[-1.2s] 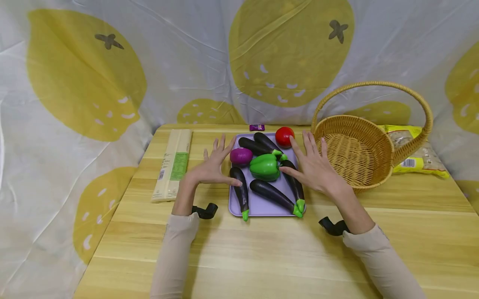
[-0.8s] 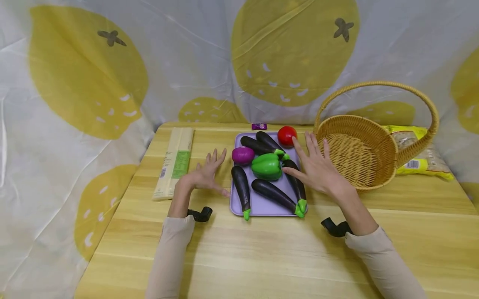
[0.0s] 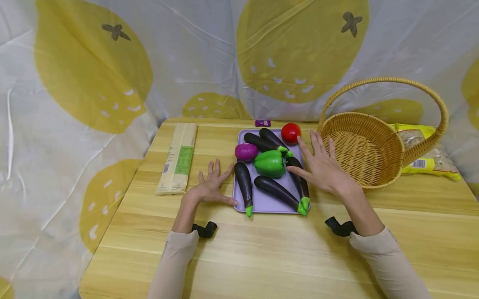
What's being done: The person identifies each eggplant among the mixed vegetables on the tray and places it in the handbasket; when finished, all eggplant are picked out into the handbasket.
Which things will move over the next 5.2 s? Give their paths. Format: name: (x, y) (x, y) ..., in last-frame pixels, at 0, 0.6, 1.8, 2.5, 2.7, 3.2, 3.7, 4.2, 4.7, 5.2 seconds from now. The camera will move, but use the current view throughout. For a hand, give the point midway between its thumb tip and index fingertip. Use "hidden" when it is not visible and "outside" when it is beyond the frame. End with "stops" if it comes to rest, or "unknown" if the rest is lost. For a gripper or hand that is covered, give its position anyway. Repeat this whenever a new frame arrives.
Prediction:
dark purple eggplant: (245, 186) (245, 186) (243, 185) (255, 183) (269, 173) (309, 149) (357, 141) (355, 136) (355, 136) (351, 139)
right hand: (290, 151) (260, 167) (238, 183) (252, 183) (268, 175) (310, 151) (356, 138) stops

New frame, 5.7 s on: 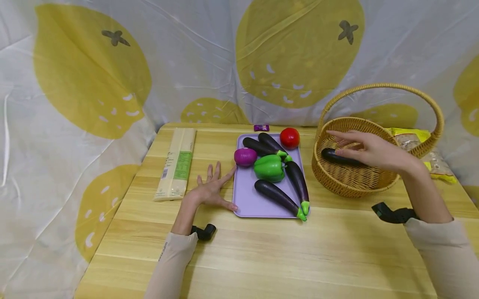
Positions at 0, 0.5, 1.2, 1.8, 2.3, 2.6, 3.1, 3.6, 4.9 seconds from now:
dark purple eggplant: (298, 182) (298, 182) (298, 183) (297, 182) (295, 183) (296, 182) (319, 168) (353, 143) (346, 146)
right hand: (328, 142) (300, 173) (291, 176) (291, 175) (289, 175) (292, 174) (311, 159) (346, 137) (343, 139)

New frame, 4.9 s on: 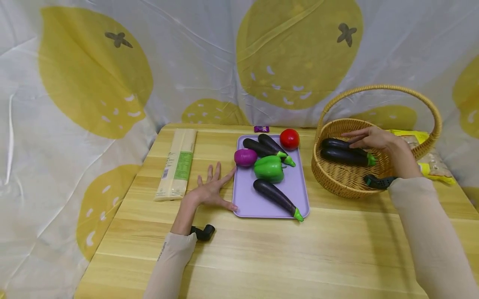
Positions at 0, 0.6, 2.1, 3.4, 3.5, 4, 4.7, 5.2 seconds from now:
dark purple eggplant: (278, 196) (278, 196) (276, 196) (348, 139) (351, 137) (359, 133) (350, 141) (352, 143)
right hand: (342, 140) (319, 151) (273, 194) (347, 136) (350, 133) (355, 129) (346, 137) (345, 136)

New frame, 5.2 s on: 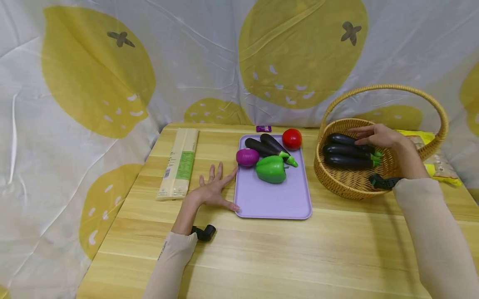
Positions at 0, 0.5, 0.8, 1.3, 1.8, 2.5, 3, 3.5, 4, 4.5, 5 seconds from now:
dark purple eggplant: (276, 146) (276, 146) (276, 146) (276, 146) (274, 145) (274, 145) (278, 141) (293, 137) (338, 149) (353, 162) (355, 166)
right hand: (348, 136) (316, 154) (278, 137) (262, 132) (260, 135) (259, 136) (260, 127) (274, 124) (318, 141) (328, 156) (330, 163)

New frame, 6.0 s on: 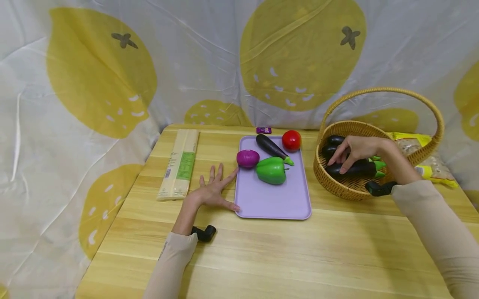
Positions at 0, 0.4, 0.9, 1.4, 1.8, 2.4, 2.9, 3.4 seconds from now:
dark purple eggplant: (273, 149) (273, 149) (273, 149) (273, 149) (273, 149) (274, 146) (274, 147) (283, 133)
right hand: (332, 168) (331, 170) (322, 159) (275, 136) (261, 135) (258, 140) (258, 141) (258, 128)

